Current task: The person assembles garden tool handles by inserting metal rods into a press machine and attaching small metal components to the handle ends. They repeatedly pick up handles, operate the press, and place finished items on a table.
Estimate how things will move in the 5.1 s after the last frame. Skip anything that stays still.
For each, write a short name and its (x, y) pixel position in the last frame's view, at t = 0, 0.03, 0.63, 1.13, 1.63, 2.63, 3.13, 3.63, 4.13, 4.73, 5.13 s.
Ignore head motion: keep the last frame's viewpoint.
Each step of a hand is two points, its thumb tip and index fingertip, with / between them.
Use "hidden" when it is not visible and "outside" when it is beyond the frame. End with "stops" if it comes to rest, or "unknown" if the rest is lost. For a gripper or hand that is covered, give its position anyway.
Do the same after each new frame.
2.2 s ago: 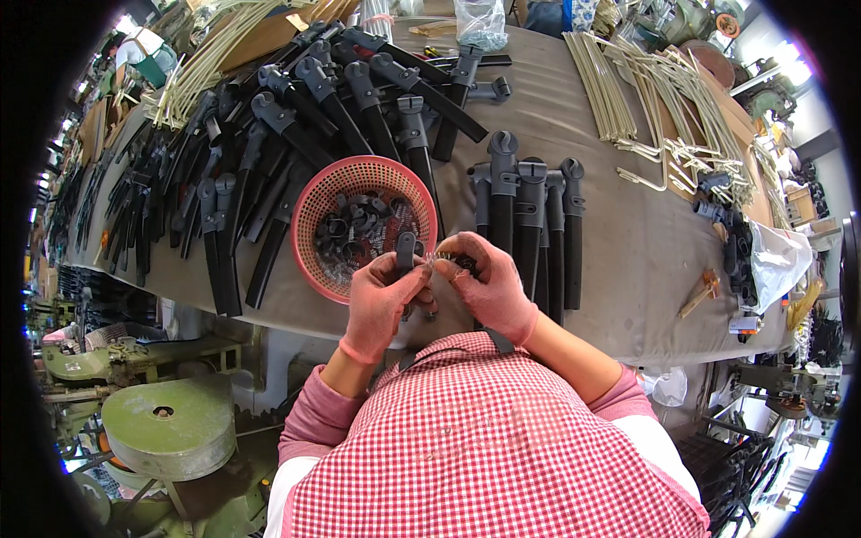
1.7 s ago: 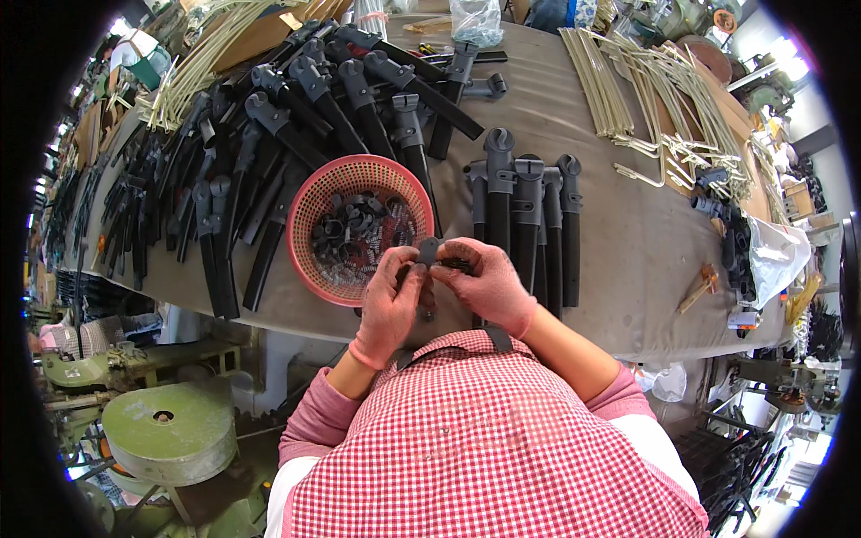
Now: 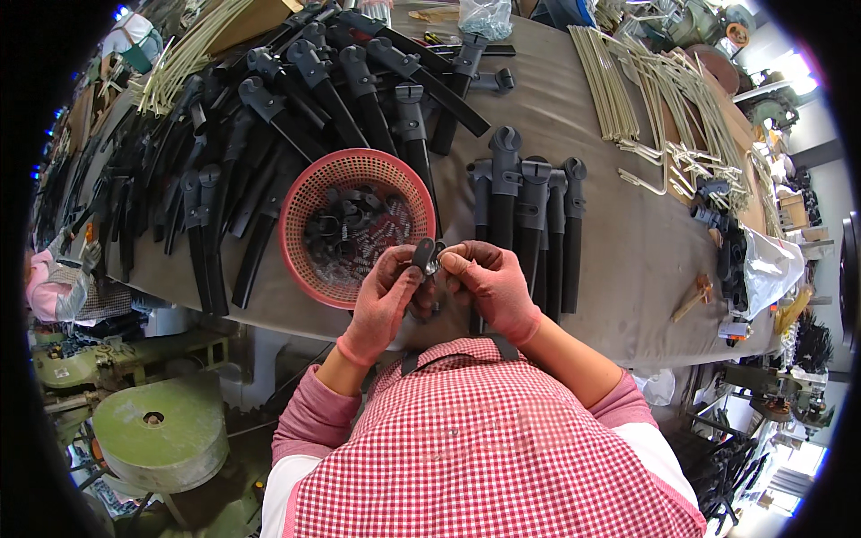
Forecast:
small dark grey plastic clip: (424, 254) (424, 256) (351, 330) (336, 323) (322, 316) stops
small dark grey plastic clip: hidden hidden hidden hidden (363, 240) (398, 266) (421, 263) (433, 287) hidden hidden hidden
small dark grey plastic clip: hidden hidden hidden hidden hidden hidden hidden hidden hidden (402, 203) (421, 242)
bunch of small metal springs: (439, 260) (439, 258) (456, 283) (467, 300) (462, 266) (456, 260) (441, 280) hidden hidden (466, 254) (442, 263)
left hand: (415, 267)/(425, 260) (416, 269)/(426, 261) (355, 336)/(354, 325) (338, 289)/(339, 279) (365, 243)/(366, 239) (415, 282)/(417, 271) (426, 283)/(434, 275) (425, 295)/(430, 293) (389, 215)/(394, 205) (396, 215)/(402, 214) (423, 262)/(432, 255)
right hand: (449, 257)/(441, 258) (446, 260)/(439, 261) (438, 319)/(426, 309) (465, 283)/(458, 287) (472, 262)/(460, 269) (466, 264)/(451, 267) (448, 286)/(443, 280) (438, 315)/(442, 295) (457, 312)/(455, 304) (463, 252)/(453, 261) (453, 271)/(446, 271)

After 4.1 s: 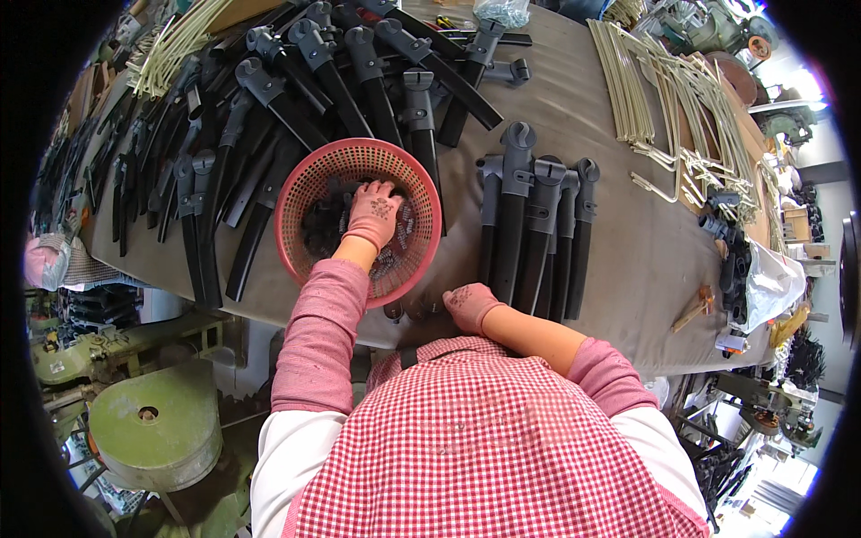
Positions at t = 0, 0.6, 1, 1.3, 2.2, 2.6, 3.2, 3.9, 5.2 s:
small dark grey plastic clip: hidden (407, 202) (427, 251) (421, 262) (432, 298) (460, 286) hidden hidden hidden
bunch of small metal springs: hidden (473, 261) (449, 275) (472, 275) hidden hidden (452, 276) hidden hidden
left hand: (391, 208)/(397, 198) (400, 214)/(406, 213) (428, 273)/(438, 265) (436, 283)/(442, 278) (425, 312)/(429, 302) (394, 264)/(391, 249) (378, 223)/(378, 215) (417, 280)/(424, 274) (371, 286)/(361, 275)
right hand: (458, 312)/(456, 303) (470, 260)/(459, 268) (461, 286)/(452, 283) (474, 289)/(475, 284) (443, 319)/(438, 304) (461, 298)/(464, 288) (457, 267)/(453, 271) (441, 282)/(436, 272) (393, 277)/(387, 240)

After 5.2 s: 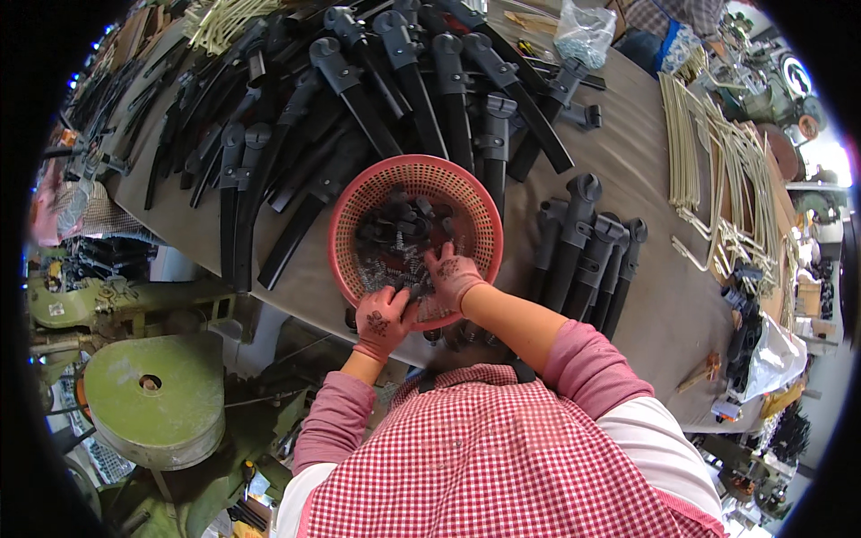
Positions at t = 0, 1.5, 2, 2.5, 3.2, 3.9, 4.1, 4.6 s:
small dark grey plastic clip: hidden (431, 259) (453, 273) (452, 278) (442, 273) (330, 314) stops
bunch of small metal springs: hidden (475, 241) (483, 264) (486, 268) (478, 278) (491, 293) (501, 287) (530, 285)
left hand: (417, 306)/(409, 293) (428, 261)/(439, 256) (437, 273)/(441, 259) (437, 277)/(444, 271) (429, 274)/(434, 272) (335, 317)/(325, 304) (343, 302)/(338, 286) (397, 236)/(396, 232)
right hand: (436, 298)/(435, 260) (464, 251)/(457, 251) (467, 275)/(461, 268) (462, 275)/(458, 271) (474, 282)/(458, 267) (489, 289)/(480, 285) (504, 287)/(495, 284) (533, 287)/(523, 276)

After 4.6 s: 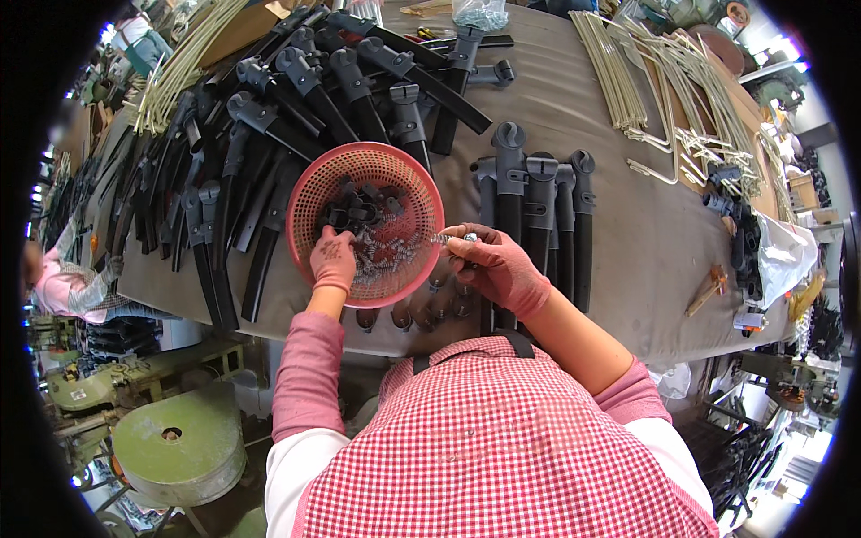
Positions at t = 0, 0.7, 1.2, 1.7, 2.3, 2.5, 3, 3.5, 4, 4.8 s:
small dark grey plastic clip: hidden (392, 281) (422, 315) hidden hidden hidden hidden hidden hidden hidden
small dark grey plastic clip: hidden hidden hidden hidden (408, 239) (408, 247) (428, 261) (415, 260) (406, 260) (414, 331)
bunch of small metal springs: (455, 238) (421, 278) (437, 280) (449, 282) (455, 248) (446, 257) (452, 266) (459, 265) (465, 267) hidden
left hand: (348, 241)/(347, 238) (384, 293)/(388, 288) (390, 323)/(391, 315) (395, 223)/(398, 209) (417, 260)/(420, 248) (433, 278)/(418, 255) (427, 280)/(423, 255) (424, 278)/(425, 269) (417, 271)/(427, 273) (417, 339)/(423, 328)
right hand: (457, 239)/(446, 233) (404, 288)/(401, 283) (424, 323)/(429, 310) (452, 286)/(446, 279) (456, 253)/(444, 244) (446, 255)/(436, 252) (448, 272)/(441, 264) (448, 275)/(443, 274) (445, 270)/(439, 268) (430, 351)/(429, 335)

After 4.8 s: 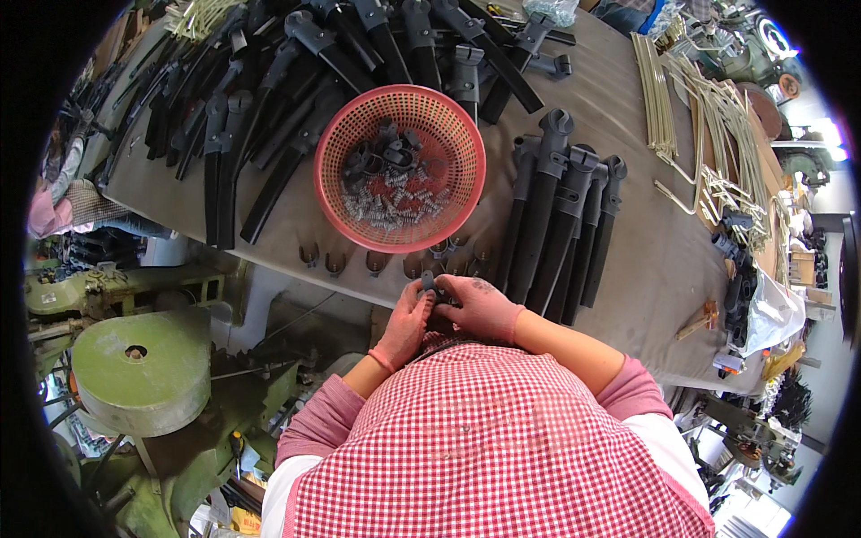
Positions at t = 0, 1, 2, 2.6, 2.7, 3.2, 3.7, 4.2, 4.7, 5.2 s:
small dark grey plastic clip: hidden (424, 164) (451, 258) (452, 284) (452, 288) hidden hidden hidden hidden hidden
small dark grey plastic clip: hidden hidden hidden hidden hidden hidden (460, 197) (443, 218) (441, 219) (440, 208)
bunch of small metal springs: hidden (493, 274) (481, 264) (527, 266) (534, 271) (517, 263) (488, 219) (463, 235) (466, 229) (473, 211)
left hand: (430, 291)/(437, 282) (427, 181)/(429, 174) (437, 267)/(444, 259) (446, 286)/(439, 277) (426, 220)/(421, 214) (407, 187)/(405, 183) (469, 216)/(471, 211) (454, 241)/(459, 231) (458, 234)/(463, 230) (459, 233)/(460, 221)
right hand: (440, 307)/(442, 291) (489, 272)/(479, 267) (458, 266)/(453, 268) (523, 268)/(514, 270) (529, 269)/(517, 270) (527, 259)/(521, 258) (498, 224)/(491, 221) (464, 238)/(456, 238) (472, 234)/(465, 234) (475, 215)/(471, 218)

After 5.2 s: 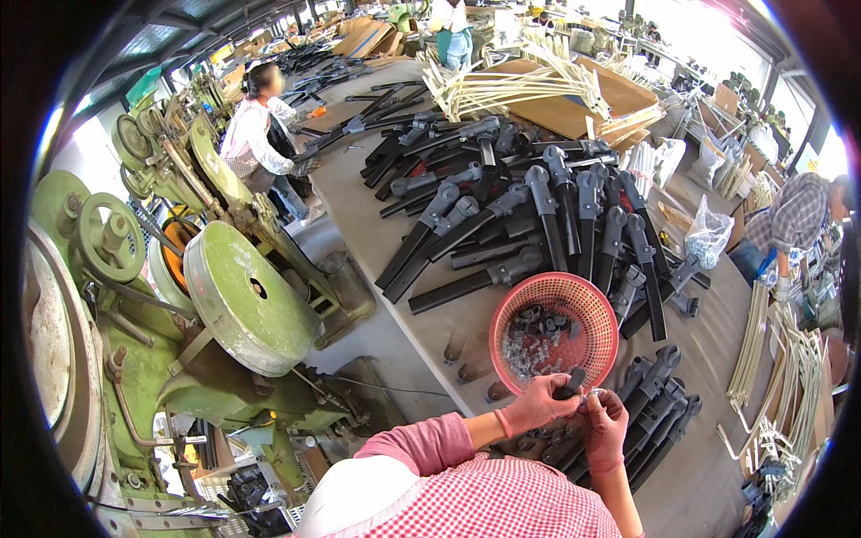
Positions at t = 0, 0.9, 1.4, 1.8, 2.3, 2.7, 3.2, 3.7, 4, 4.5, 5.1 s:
small dark grey plastic clip: (574, 381) (580, 384) (579, 387) (559, 402) (507, 435) hidden hidden hidden hidden hidden hidden
small dark grey plastic clip: hidden hidden hidden hidden hidden hidden (589, 381) (574, 388) (575, 373) (573, 397) (521, 424)
bunch of small metal springs: (595, 393) hidden hidden hidden hidden hidden hidden (576, 403) (584, 391) hidden hidden
left hand: (578, 403)/(581, 396) (572, 393)/(581, 393) (569, 393)/(573, 394) (526, 395)/(536, 391) (558, 361)/(561, 348) (577, 340)/(580, 341) (589, 397)/(594, 390) (572, 403)/(575, 398) (575, 387)/(576, 391) (563, 401)/(569, 403) (514, 427)/(519, 431)
right hand: (595, 396)/(590, 397) (583, 399)/(580, 393) (588, 398)/(581, 392) (546, 421)/(558, 416) (504, 442)/(510, 436) (582, 446)/(576, 446) (612, 389)/(603, 389) (574, 408)/(570, 411) (594, 402)/(594, 385) (581, 402)/(574, 400) (525, 432)/(523, 430)

